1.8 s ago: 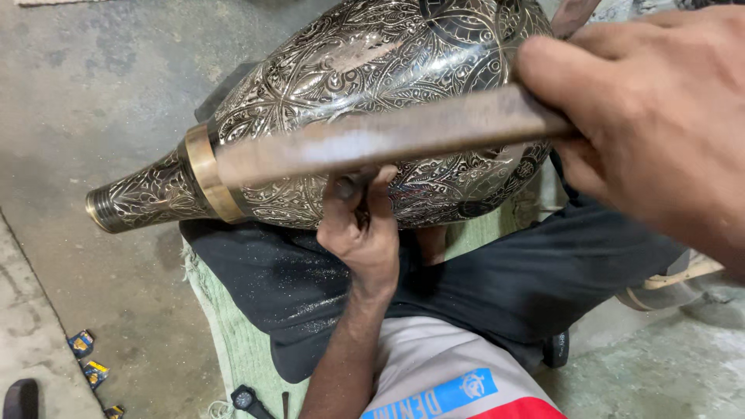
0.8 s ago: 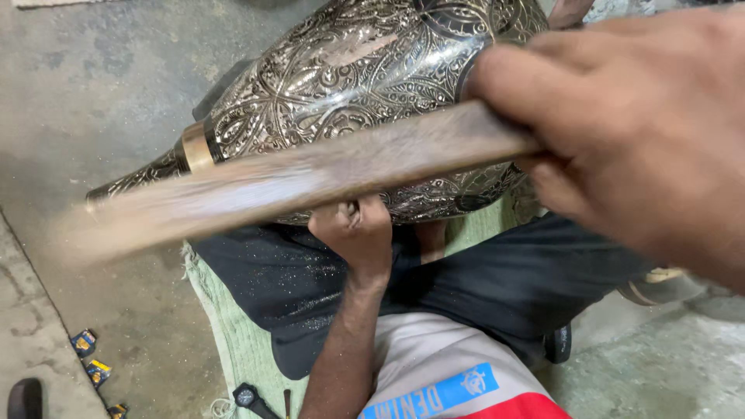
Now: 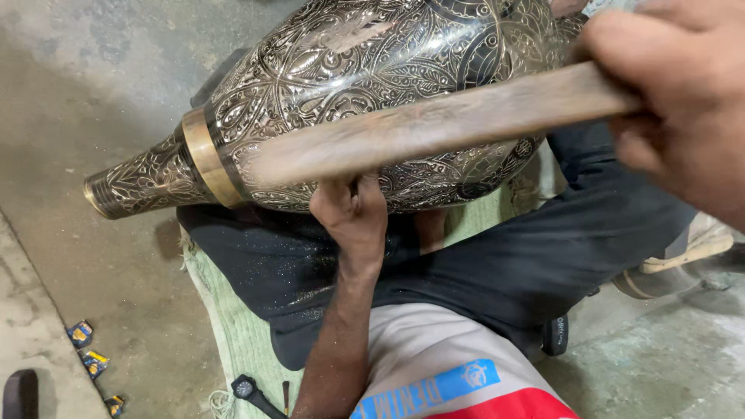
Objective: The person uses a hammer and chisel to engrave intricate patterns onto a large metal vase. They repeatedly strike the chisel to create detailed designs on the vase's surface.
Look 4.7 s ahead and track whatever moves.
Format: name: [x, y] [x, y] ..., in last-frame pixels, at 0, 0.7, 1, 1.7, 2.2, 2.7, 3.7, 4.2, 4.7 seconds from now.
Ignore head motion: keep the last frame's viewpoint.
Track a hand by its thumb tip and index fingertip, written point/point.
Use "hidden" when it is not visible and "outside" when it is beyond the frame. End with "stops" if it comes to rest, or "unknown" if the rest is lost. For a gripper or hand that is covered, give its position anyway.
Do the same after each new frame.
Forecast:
wooden mallet stick: [477, 116] [372, 112] [368, 148] [395, 130] [400, 132] [476, 127] [704, 66] [648, 86] [540, 64]
dark metal chisel: [352, 186] [343, 168] [359, 194] [358, 181] [356, 183] [361, 191] [272, 100] [376, 107] [387, 105]
left hand: [370, 157]/[364, 148] [370, 157]/[354, 149] [368, 165]/[368, 177] [368, 159]/[367, 172] [366, 163]/[366, 173] [376, 160]/[374, 144] [296, 112]/[268, 82] [383, 127]/[390, 93] [385, 125]/[398, 86]
right hand: [634, 114]/[588, 64] [547, 120]/[526, 68] [537, 146]/[507, 88] [545, 142]/[527, 79] [544, 146]/[528, 81] [636, 116]/[592, 71] [613, 139]/[636, 127] [562, 169]/[571, 163] [574, 132]/[586, 119]

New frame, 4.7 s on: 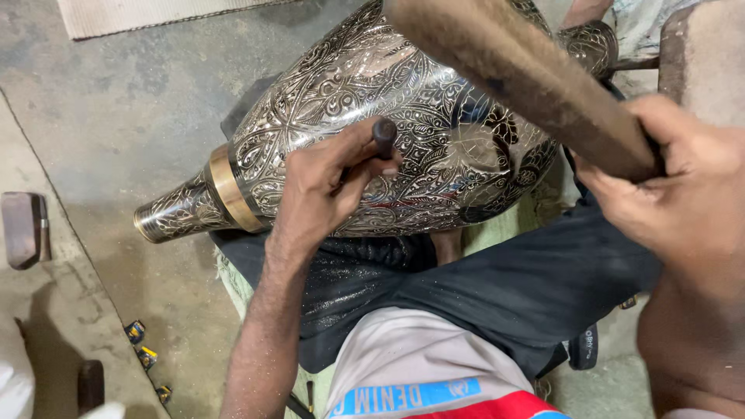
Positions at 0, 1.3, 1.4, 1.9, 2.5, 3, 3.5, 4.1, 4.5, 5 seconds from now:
wooden mallet stick: [541, 84] [587, 74] [441, 113] [478, 58] [488, 74] [462, 135] [493, 107] [457, 109] [456, 124] [459, 71]
dark metal chisel: [383, 141] [380, 133] [383, 144] [385, 140] [392, 149] [386, 158] [369, 142] [373, 144] [373, 156] [377, 141]
left hand: [384, 158]/[391, 123] [383, 149]/[391, 134] [387, 150]/[394, 140] [384, 155]/[390, 141] [384, 167]/[398, 144] [384, 162]/[389, 151] [380, 155]/[387, 126] [373, 149]/[386, 134] [380, 155]/[387, 132] [382, 152]/[392, 138]
right hand: [585, 155]/[598, 140] [534, 137]/[543, 112] [543, 136]/[561, 116] [542, 137]/[550, 116] [544, 145]/[549, 122] [560, 154]/[556, 134] [569, 156]/[587, 120] [573, 123]/[566, 88] [574, 133]/[570, 99] [572, 144]/[571, 109]

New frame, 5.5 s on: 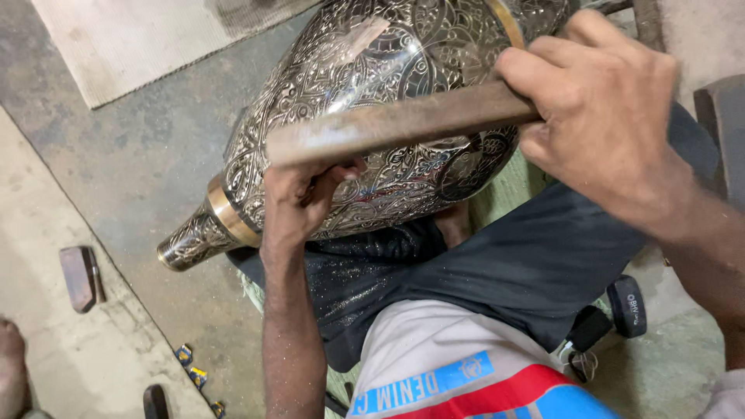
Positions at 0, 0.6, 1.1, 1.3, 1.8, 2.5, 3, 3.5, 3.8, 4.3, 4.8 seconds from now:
wooden mallet stick: [425, 119] [430, 109] [708, 220] [689, 236] [579, 121] [502, 121] [524, 133] [568, 129] [543, 151] [522, 133] [489, 150]
dark metal chisel: [340, 166] [325, 159] [279, 136] [352, 119] [399, 118] [405, 121] [405, 127] [408, 133] [408, 133] [360, 103] [277, 109]
left hand: [347, 162]/[349, 157] [333, 158]/[332, 151] [297, 140]/[283, 120] [366, 135]/[361, 107] [392, 139]/[400, 101] [393, 139]/[404, 109] [383, 133]/[408, 112] [377, 132]/[411, 113] [374, 138]/[410, 112] [364, 115]/[373, 94] [308, 125]/[286, 98]
right hand: [543, 104]/[517, 69] [544, 119]/[530, 89] [630, 199]/[668, 192] [626, 214]/[689, 190] [561, 204]/[607, 143] [545, 180]/[567, 113] [565, 179]/[567, 135] [584, 188]/[588, 143] [582, 184]/[594, 141] [548, 203]/[562, 143] [483, 238]/[483, 193]

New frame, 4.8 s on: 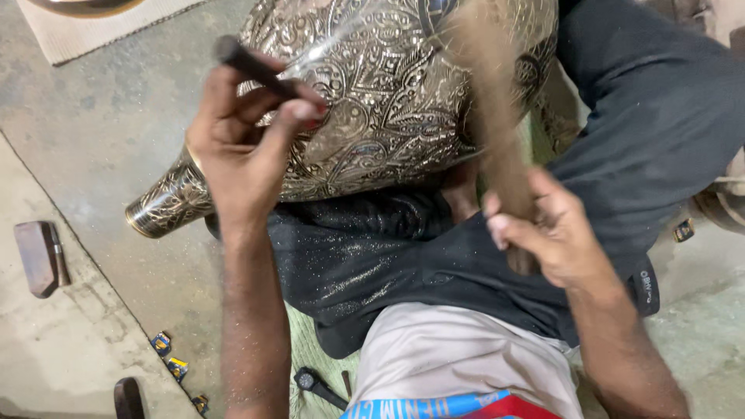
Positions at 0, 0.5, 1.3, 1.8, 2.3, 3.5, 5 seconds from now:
wooden mallet stick: [498, 134] [547, 112] [575, 81] [534, 73] [594, 69] [533, 88] [459, 78]
dark metal chisel: [268, 79] [372, 88] [394, 88] [400, 91] [278, 45] [377, 105] [392, 102]
left hand: [304, 99]/[279, 67] [387, 105]/[379, 69] [400, 108]/[387, 69] [398, 103]/[395, 69] [318, 58]/[282, 20] [395, 107]/[383, 78] [397, 104]/[395, 82]
right hand: [492, 229]/[491, 181] [552, 205]/[568, 159] [588, 141]/[608, 102] [620, 144]/[639, 119] [602, 136]/[627, 118] [572, 152]/[593, 119] [563, 135]/[578, 107]

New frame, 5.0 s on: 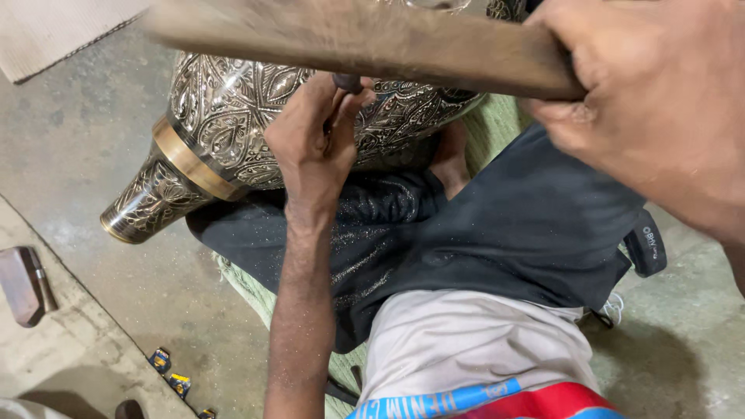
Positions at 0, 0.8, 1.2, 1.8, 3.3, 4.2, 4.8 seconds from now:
wooden mallet stick: [407, 44] [481, 54] [504, 62] [541, 67] [587, 78] [519, 89] [506, 76]
dark metal chisel: [348, 83] [381, 77] [398, 74] [399, 76] [416, 89] [415, 85] [412, 79]
left hand: [355, 84]/[347, 60] [364, 87]/[359, 67] [383, 88]/[392, 49] [391, 95]/[397, 53] [386, 103]/[412, 73] [401, 101]/[419, 69] [393, 88]/[408, 51]
right hand: [527, 92]/[537, 57] [589, 87]/[592, 68] [537, 136]/[576, 104] [557, 144]/[573, 111] [556, 122]/[569, 107] [538, 157]/[565, 129] [533, 148]/[554, 116]

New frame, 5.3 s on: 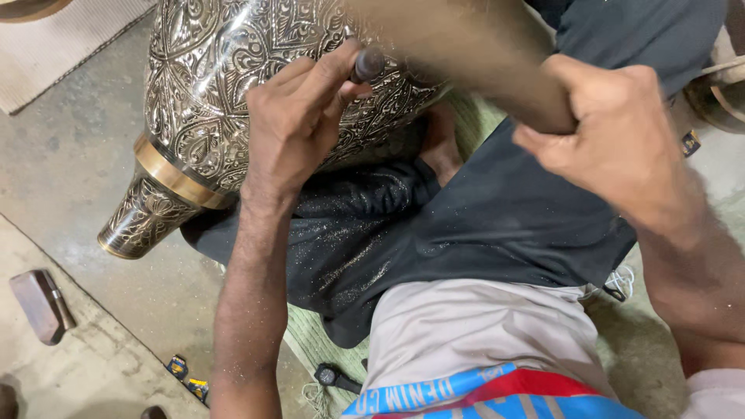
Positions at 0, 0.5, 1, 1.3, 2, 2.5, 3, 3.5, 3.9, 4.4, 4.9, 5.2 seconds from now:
wooden mallet stick: [471, 49] [442, 55] [445, 49] [562, 52] [467, 84] outside outside outside outside outside outside outside
dark metal chisel: [364, 66] [365, 76] [369, 81] [370, 78] [371, 88] [92, 297] [198, 307] [179, 264] [159, 212] [226, 94] [248, 77] [264, 75]
left hand: [353, 82]/[354, 56] [352, 84]/[360, 54] [357, 91]/[366, 60] [361, 94]/[363, 65] [367, 107]/[361, 76] [120, 277]/[90, 286] [217, 302]/[196, 300] [204, 253]/[171, 247] [187, 208]/[149, 195] [261, 106]/[235, 82] [276, 85]/[229, 46] [283, 86]/[238, 49]
right hand: [511, 118]/[533, 92] [515, 112]/[539, 74] [518, 113]/[539, 87] [515, 120]/[539, 91] [528, 140]/[545, 106] [679, 80]/[721, 49] [651, 0]/outside outside outside outside outside outside

